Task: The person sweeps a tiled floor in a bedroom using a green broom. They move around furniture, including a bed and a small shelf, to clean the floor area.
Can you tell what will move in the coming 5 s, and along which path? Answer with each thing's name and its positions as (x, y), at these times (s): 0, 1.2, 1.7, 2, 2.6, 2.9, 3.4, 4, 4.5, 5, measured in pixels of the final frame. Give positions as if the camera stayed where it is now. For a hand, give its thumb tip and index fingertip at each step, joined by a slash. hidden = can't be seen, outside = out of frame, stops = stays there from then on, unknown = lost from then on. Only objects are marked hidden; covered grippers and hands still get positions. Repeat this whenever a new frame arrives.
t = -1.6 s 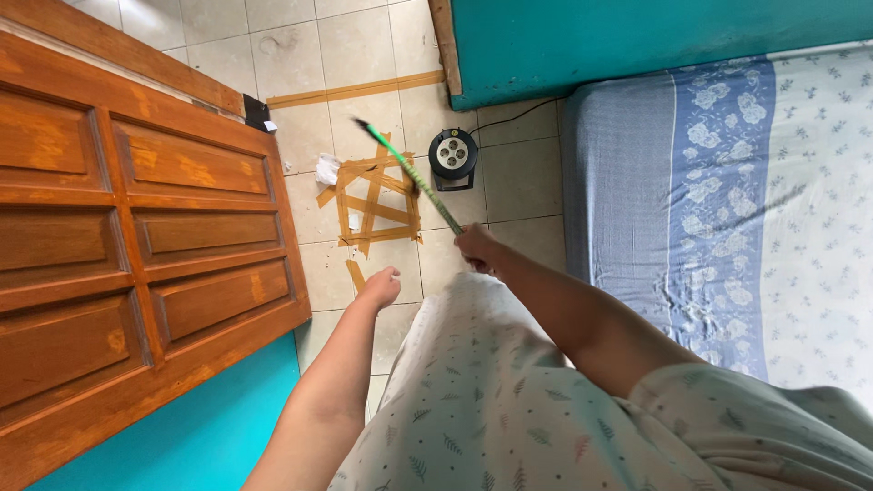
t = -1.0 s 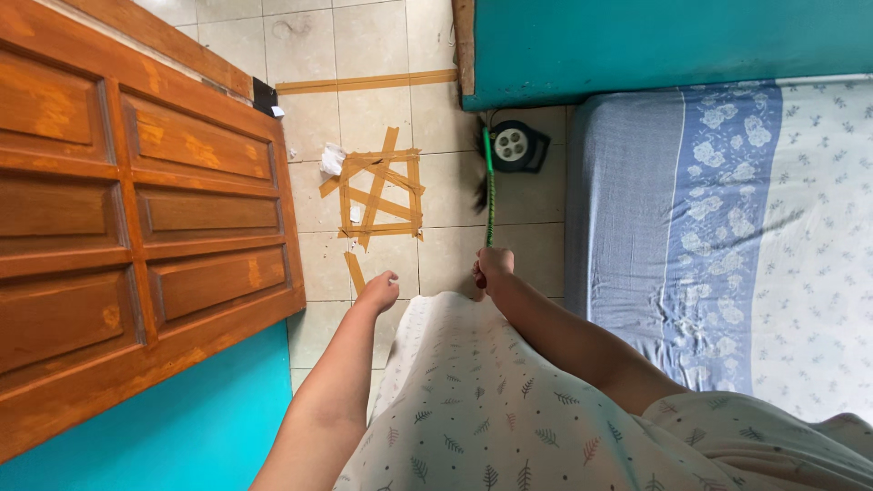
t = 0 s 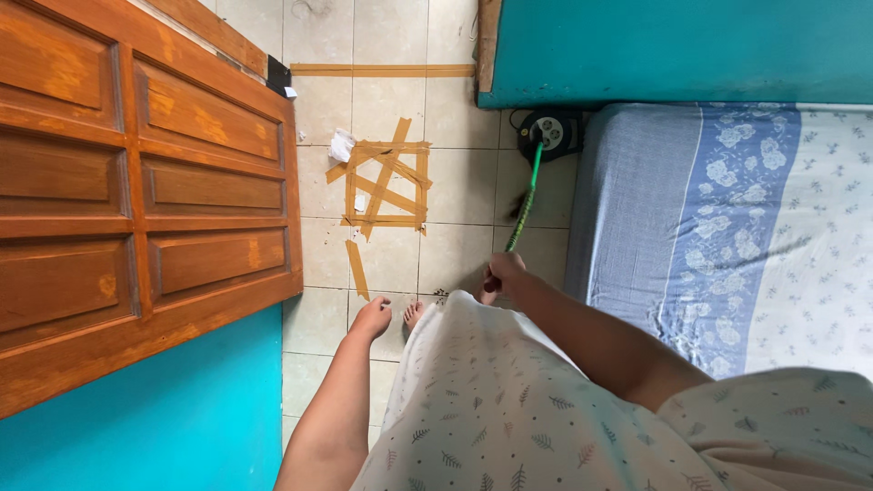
green broom: (529, 194) (499, 168) (495, 117) (468, 109) (449, 290) (491, 295) (382, 56) (422, 413) (371, 184) (315, 306)
crumpled white tissue: (341, 145) (341, 145) (341, 145) (341, 145) (341, 145) (341, 145) (301, 187) (309, 33) stops
left hand: (387, 309)/(388, 300) (430, 216)/(433, 210) (365, 204)/(367, 200) (370, 216)/(369, 212) (502, 292)/(498, 285) (511, 344)/(510, 339) (495, 358)/(495, 352) (415, 411)/(415, 403) (416, 419)/(416, 411) (384, 393)/(384, 384)
right hand: (490, 265)/(487, 269) (456, 208)/(461, 209) (487, 178)/(491, 183) (465, 120)/(471, 123) (526, 226)/(529, 229) (525, 225)/(527, 217) (446, 109)/(454, 106) (444, 366)/(447, 366) (427, 171)/(432, 174) (407, 291)/(414, 298)

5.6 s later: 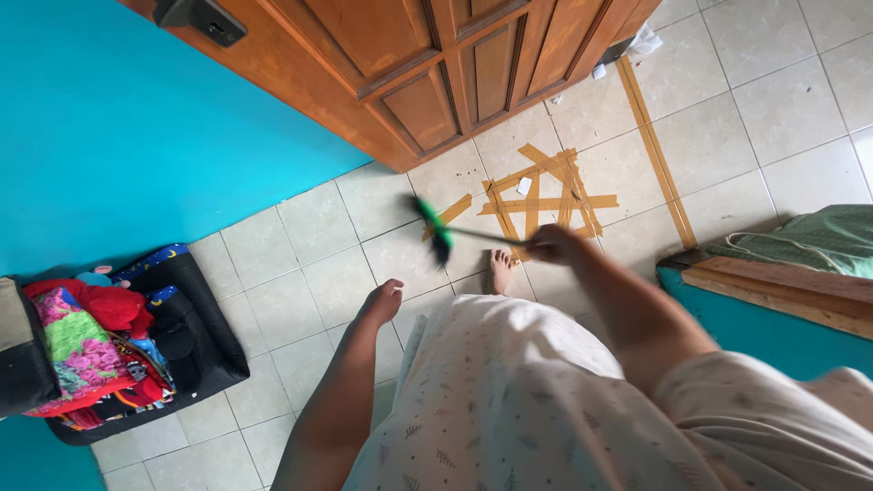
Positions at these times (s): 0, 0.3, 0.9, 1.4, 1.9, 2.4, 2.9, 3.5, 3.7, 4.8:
green broom: (461, 232) (660, 139) (417, 223) (575, 127) (527, 155) (583, 205) (579, 169) (505, 178) (581, 130) (411, 239)
wooden panel door: (423, 61) (423, 61) (423, 61) (423, 61) (423, 61) (423, 61) (423, 61) (423, 61) (423, 61) outside
left hand: (398, 291)/(400, 284) (404, 271)/(407, 266) (403, 251)/(407, 248) (393, 234)/(397, 230) (406, 235)/(410, 232) (434, 234)/(436, 233) (416, 245)/(419, 241) (413, 239)/(416, 235) (405, 245)/(408, 241) (272, 80)/(227, 50)
right hand: (527, 238)/(529, 243) (650, 197)/(647, 205) (470, 256)/(472, 261) (624, 161)/(621, 159) (546, 244)/(544, 250) (655, 257)/(659, 265) (582, 252)/(580, 265) (579, 186)/(581, 189) (642, 160)/(646, 164) (411, 268)/(409, 272)

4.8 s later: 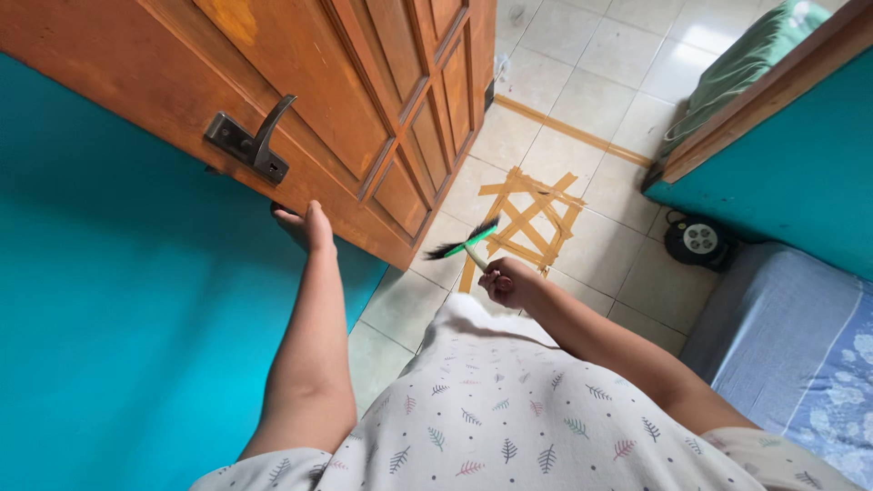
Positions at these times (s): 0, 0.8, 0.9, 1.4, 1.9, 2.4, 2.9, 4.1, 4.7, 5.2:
green broom: (471, 250) (579, 339) (594, 348) (602, 345) (528, 298) (432, 228) (461, 122) (410, 253) (431, 293) (474, 326)
wooden panel door: (321, 95) (433, 95) (471, 96) (560, 73) (620, 100) (589, 139) stops
left hand: (308, 200)/(267, 204) (469, 228)/(442, 221) (515, 229)/(481, 215) (622, 210)/(588, 204) (418, 297)/(407, 291) (371, 311)/(364, 314) (383, 272)/(378, 273) (363, 323)/(360, 321) (383, 336)/(380, 335) (461, 286)/(458, 275)
right hand: (487, 271)/(488, 275) (599, 356)/(604, 361) (619, 366)/(624, 373) (611, 343)/(614, 351) (523, 300)/(538, 304) (472, 256)/(474, 258) (463, 142)/(469, 140) (455, 285)/(448, 280) (511, 332)/(505, 323) (553, 371)/(541, 360)

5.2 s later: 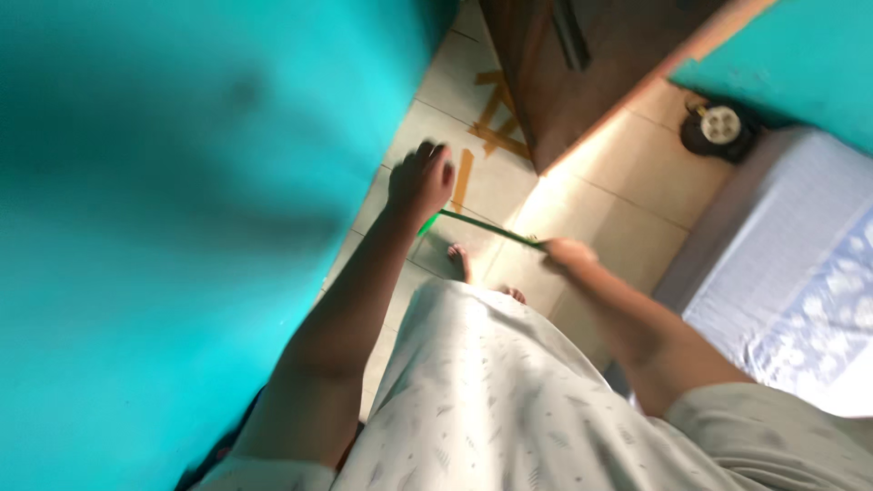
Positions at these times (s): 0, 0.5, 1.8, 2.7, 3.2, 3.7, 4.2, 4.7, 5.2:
green broom: (471, 221) (568, 259) (598, 137) (569, 253) (568, 35) (700, 201) outside (498, 58) outside
wooden panel door: (587, 61) (587, 95) (397, 80) outside outside (236, 51) stops
left hand: (452, 167)/(448, 155) (593, 106)/(642, 79) (372, 136)/(370, 120) (437, 127)/(435, 107) (429, 122)/(428, 110) (485, 90)/(484, 82) (521, 51)/(517, 46) (470, 76)/(467, 76) (476, 30)/(470, 34)
right hand: (553, 262)/(541, 252) (650, 329)/(642, 316) (605, 246)/(610, 245) (506, 233)/(512, 233) (540, 164)/(547, 170) (627, 178)/(635, 177) outside (551, 86)/(559, 82) outside

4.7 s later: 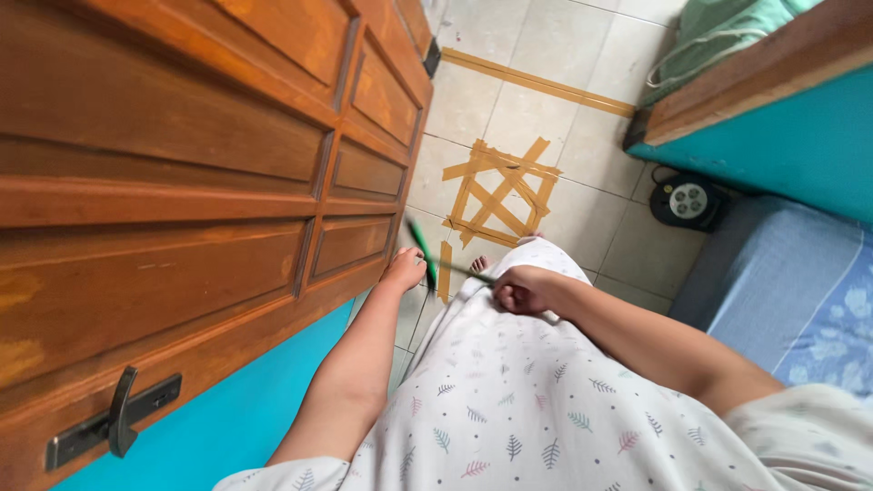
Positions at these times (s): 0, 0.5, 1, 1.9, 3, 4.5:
green broom: (443, 266) (474, 140) (499, 50) outside outside outside
left hand: (423, 264)/(421, 256) (422, 228)/(417, 225) (459, 156)/(454, 156) (454, 131)/(451, 131) outside outside
right hand: (497, 287)/(503, 286) (531, 114)/(529, 116) (575, 113)/(584, 111) outside outside outside

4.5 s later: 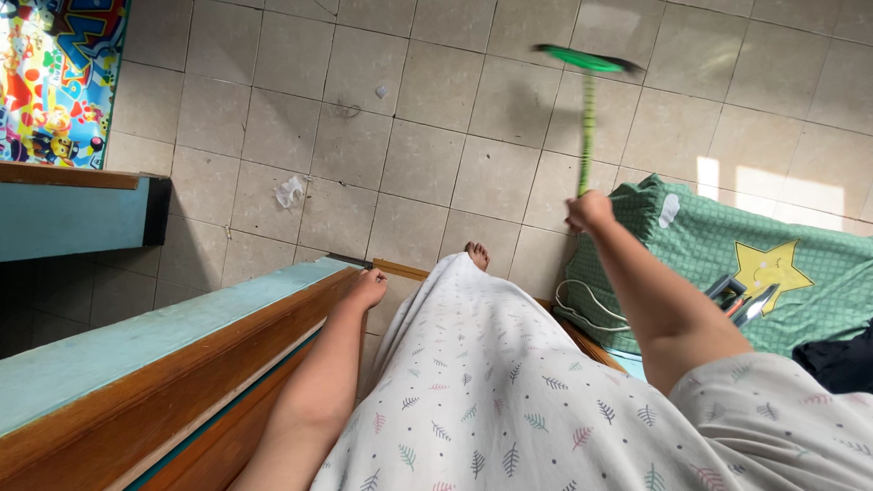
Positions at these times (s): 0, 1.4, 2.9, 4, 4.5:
green broom: (588, 109) (491, 66) (400, 7) (322, 4) outside
small white paper scrap: hidden outside outside (235, 223) (235, 223)
left hand: (384, 281)/(384, 280) (332, 173)/(334, 173) (365, 71)/(363, 73) (310, 93)/(312, 99) (272, 91)/(276, 95)
right hand: (567, 202)/(571, 212) (456, 141)/(460, 135) (417, 78)/(422, 67) (365, 65)/(368, 64) outside

